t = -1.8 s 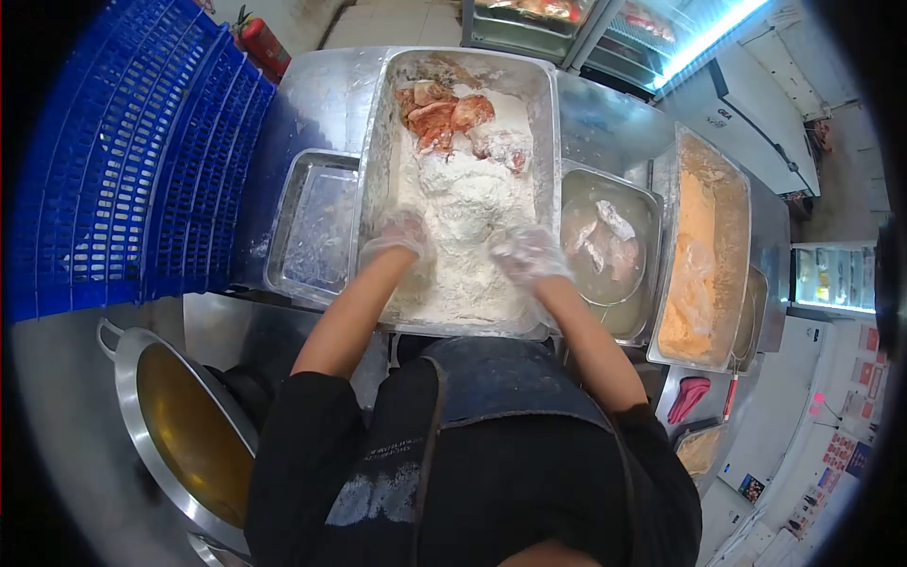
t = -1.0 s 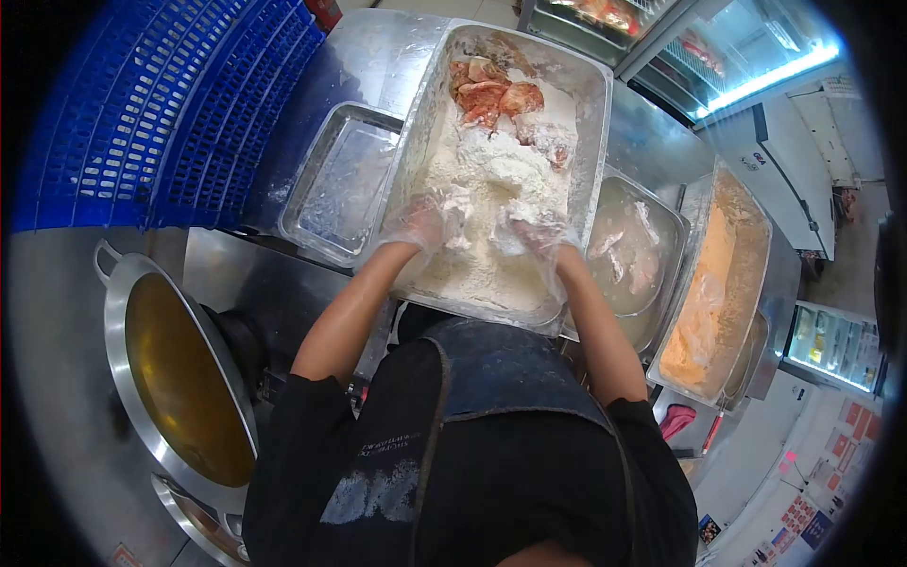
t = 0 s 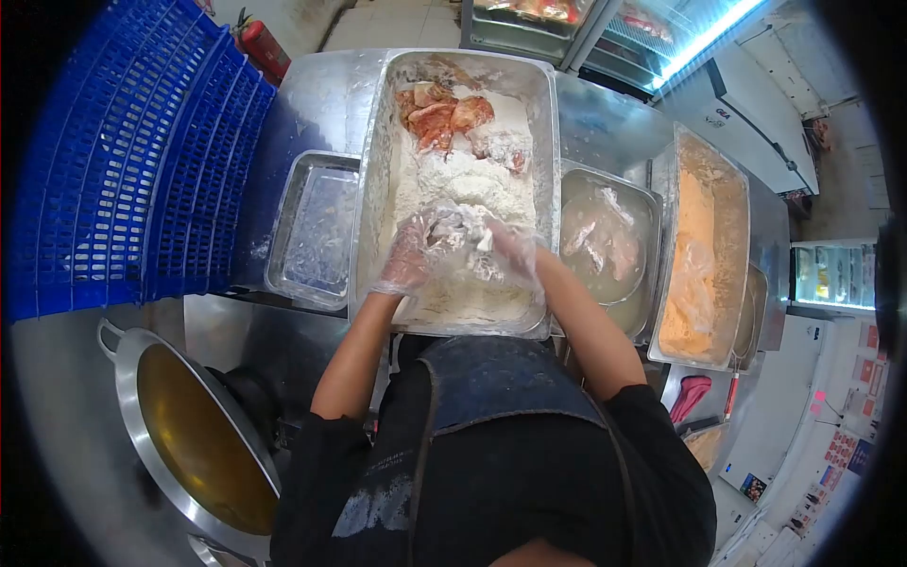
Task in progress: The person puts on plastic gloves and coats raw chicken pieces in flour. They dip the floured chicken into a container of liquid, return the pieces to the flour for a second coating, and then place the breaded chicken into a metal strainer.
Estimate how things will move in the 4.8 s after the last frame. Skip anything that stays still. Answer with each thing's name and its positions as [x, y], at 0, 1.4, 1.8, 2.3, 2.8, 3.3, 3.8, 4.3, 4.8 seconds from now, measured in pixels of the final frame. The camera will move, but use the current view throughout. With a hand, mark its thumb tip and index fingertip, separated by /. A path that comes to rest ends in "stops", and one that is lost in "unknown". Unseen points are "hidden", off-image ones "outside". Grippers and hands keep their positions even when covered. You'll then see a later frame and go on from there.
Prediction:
floured chicken piece: [461, 231] [467, 235] [467, 237] [471, 237] [599, 219] [613, 236] [612, 221] hidden hidden
floured chicken piece: hidden hidden hidden hidden hidden hidden hidden [458, 233] [503, 244]
left hand: [450, 243]/[445, 210] [428, 238]/[444, 233] [430, 234]/[427, 230] [450, 220]/[448, 212] [437, 213]/[440, 203] [432, 266]/[425, 245] [419, 264]/[410, 247] [431, 247]/[427, 227] [411, 236]/[413, 230]
right hand: [487, 217]/[475, 227] [457, 247]/[456, 223] [461, 256]/[459, 231] [469, 257]/[476, 230] [598, 237]/[597, 221] [611, 235]/[617, 231] [611, 224]/[619, 219] [484, 250]/[481, 219] [494, 262]/[494, 236]

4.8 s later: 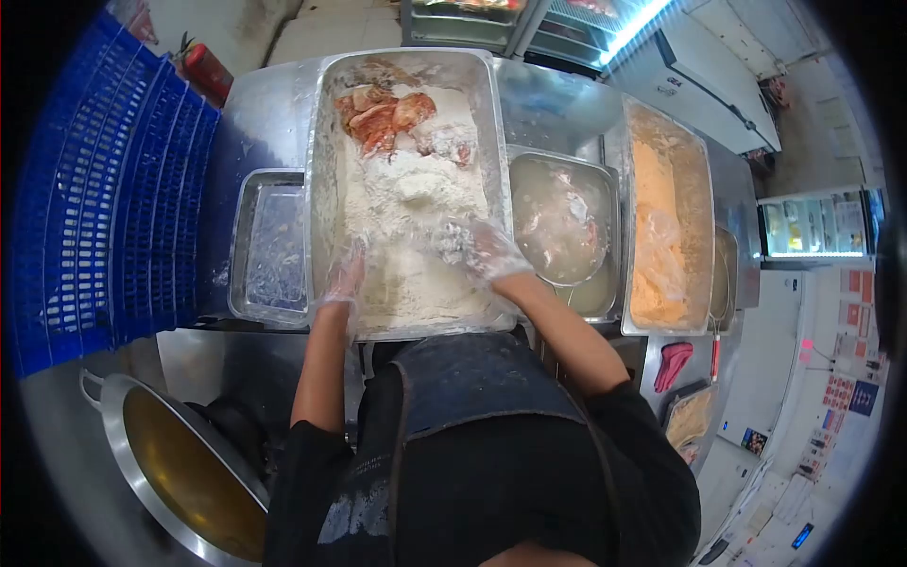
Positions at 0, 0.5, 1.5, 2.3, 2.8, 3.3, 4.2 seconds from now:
floured chicken piece: [453, 240] [595, 198] [558, 192] [556, 208] [543, 226] hidden hidden
left hand: [363, 244]/[365, 236] [361, 262]/[373, 238] [364, 271]/[356, 251] [366, 271]/[356, 253] [371, 270]/[356, 252] [370, 273]/[357, 248] [374, 284]/[362, 271]
right hand: [446, 259]/[444, 232] [597, 195]/[599, 186] [550, 192]/[559, 187] [557, 210]/[561, 205] [553, 217]/[559, 217] [426, 214]/[423, 188] [577, 338]/[575, 320]

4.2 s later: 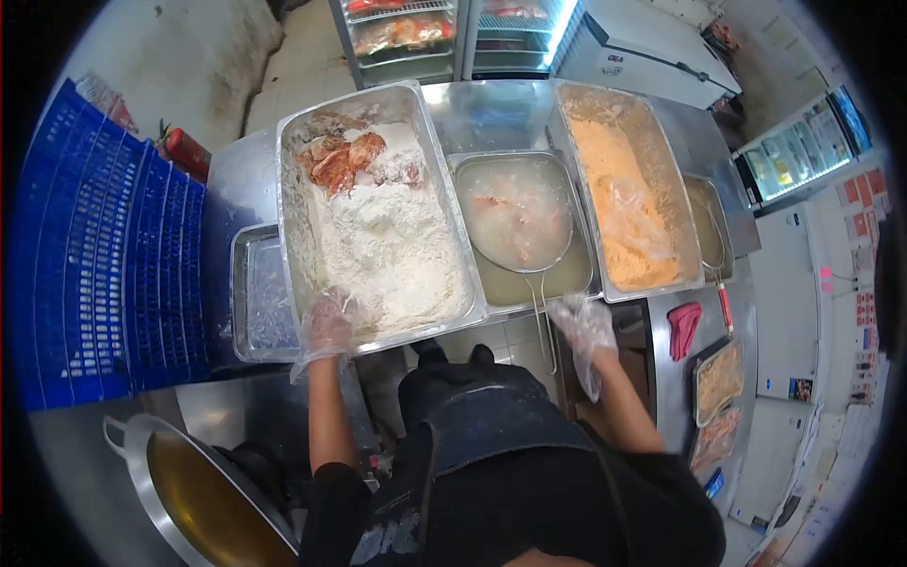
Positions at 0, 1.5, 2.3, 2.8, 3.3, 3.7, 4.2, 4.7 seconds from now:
metal strainer with wire handle: [519, 220] [550, 208] [414, 231] [376, 288] [430, 229] [538, 221] [512, 225] [490, 215]
batch of raw chicken pieces: [516, 217] [536, 202] [411, 229] [382, 304] [391, 293] stops
left hand: [350, 303]/[339, 295] [337, 292]/[326, 289] [303, 299]/[299, 292] [294, 306]/[291, 298] [320, 297]/[298, 288] [352, 249]/[339, 251] [375, 203]/[383, 213] [357, 176]/[363, 184]
right hand: [553, 313]/[548, 296] [564, 288]/[569, 298] [502, 314]/[488, 300] [467, 317]/[469, 304] [508, 305]/[505, 294] [560, 291]/[555, 300] [533, 269]/[549, 266] [380, 174]/[371, 195]

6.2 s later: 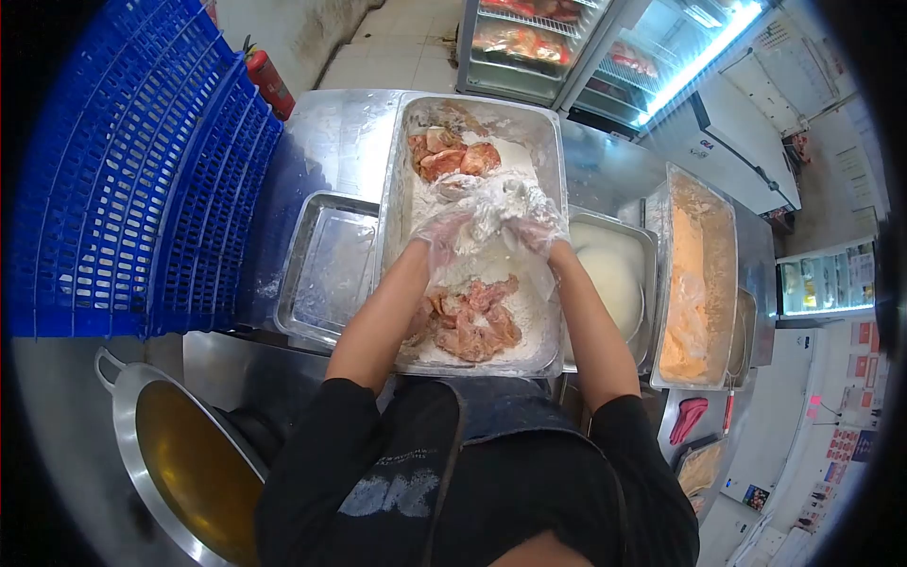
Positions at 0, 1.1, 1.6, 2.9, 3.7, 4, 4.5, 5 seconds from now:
floured chicken piece: [486, 213] [591, 226] [616, 272] [617, 286] hidden hidden hidden hidden
floured chicken piece: hidden hidden hidden hidden [481, 228] [513, 238] [614, 311] hidden
left hand: [471, 199]/[483, 201] [505, 234]/[509, 212] [488, 212]/[487, 212] [475, 192]/[465, 173] [474, 212]/[468, 221] [465, 196]/[465, 189] [486, 194]/[482, 172] [496, 237]/[491, 215]
right hand: [502, 216]/[508, 193] [608, 229]/[611, 221] [604, 262]/[614, 257] [626, 283]/[629, 279] [497, 243]/[493, 217] [527, 237]/[528, 220] [626, 309]/[628, 304] [533, 237]/[542, 207]

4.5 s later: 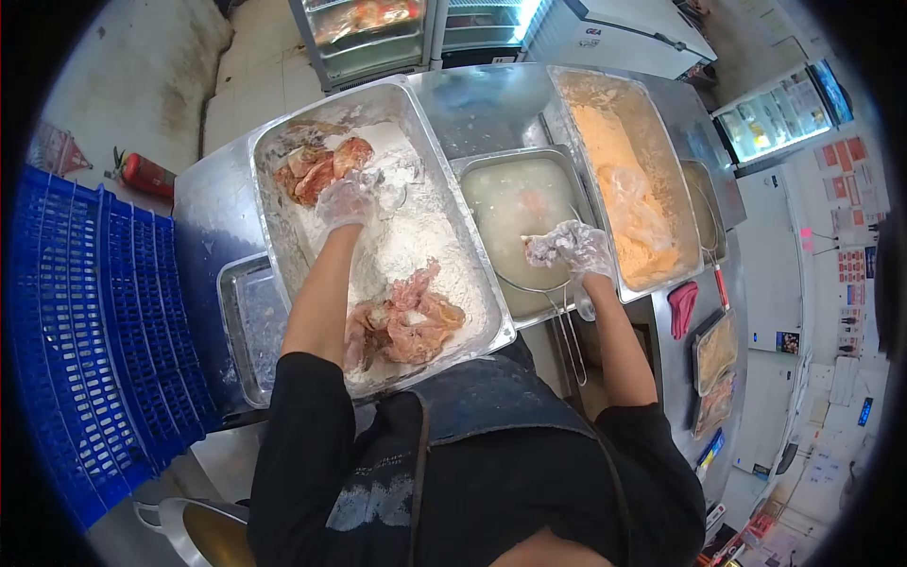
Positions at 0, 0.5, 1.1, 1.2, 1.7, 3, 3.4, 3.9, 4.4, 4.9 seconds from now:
floured chicken piece: hidden [399, 216] [375, 260] [380, 265] [421, 231] [524, 226] [524, 226] hidden hidden hidden
floured chicken piece: hidden hidden hidden hidden hidden [402, 237] [430, 228] [554, 196] [533, 206] [528, 241]
left hand: [365, 192]/[353, 172] [382, 238]/[372, 215] [331, 245]/[323, 233] [344, 250]/[339, 235] [383, 204]/[367, 181] [353, 215]/[375, 214] [340, 205]/[332, 199] [382, 169]/[377, 163] [382, 183]/[372, 182] [383, 191]/[384, 191]
right hand: [558, 242]/[559, 234] [409, 226]/[410, 187] [386, 259]/[371, 246] [396, 264]/[379, 254] [453, 235]/[458, 203] [387, 250]/[388, 208] [411, 227]/[411, 208] [548, 205]/[543, 189] [531, 210]/[529, 191] [526, 237]/[522, 213]

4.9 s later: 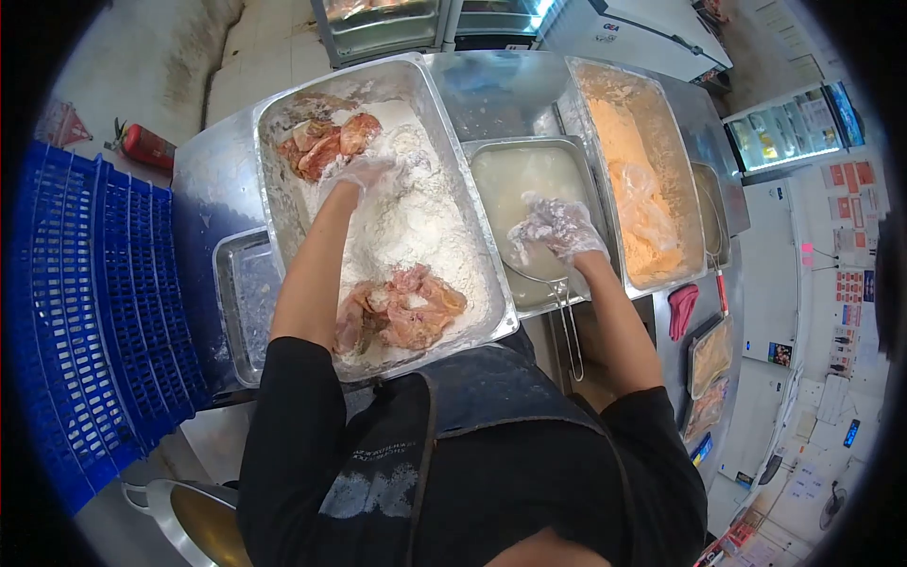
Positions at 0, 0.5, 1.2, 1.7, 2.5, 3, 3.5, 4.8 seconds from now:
floured chicken piece: hidden [385, 168] [396, 219] [407, 218] [536, 208] [570, 196] [530, 194] [514, 205]
left hand: [391, 170]/[391, 170] [358, 168]/[365, 160] [360, 212]/[384, 200] [360, 209]/[371, 199] [394, 185]/[399, 176] [372, 192]/[375, 185] [348, 193]/[349, 181] [418, 190]/[408, 165]
right hand: [535, 226]/[533, 202] [419, 201]/[425, 162] [391, 242]/[400, 200] [405, 227]/[408, 213] [541, 231]/[540, 209] [566, 205]/[576, 201] [535, 207]/[544, 194] [496, 208]/[499, 185]

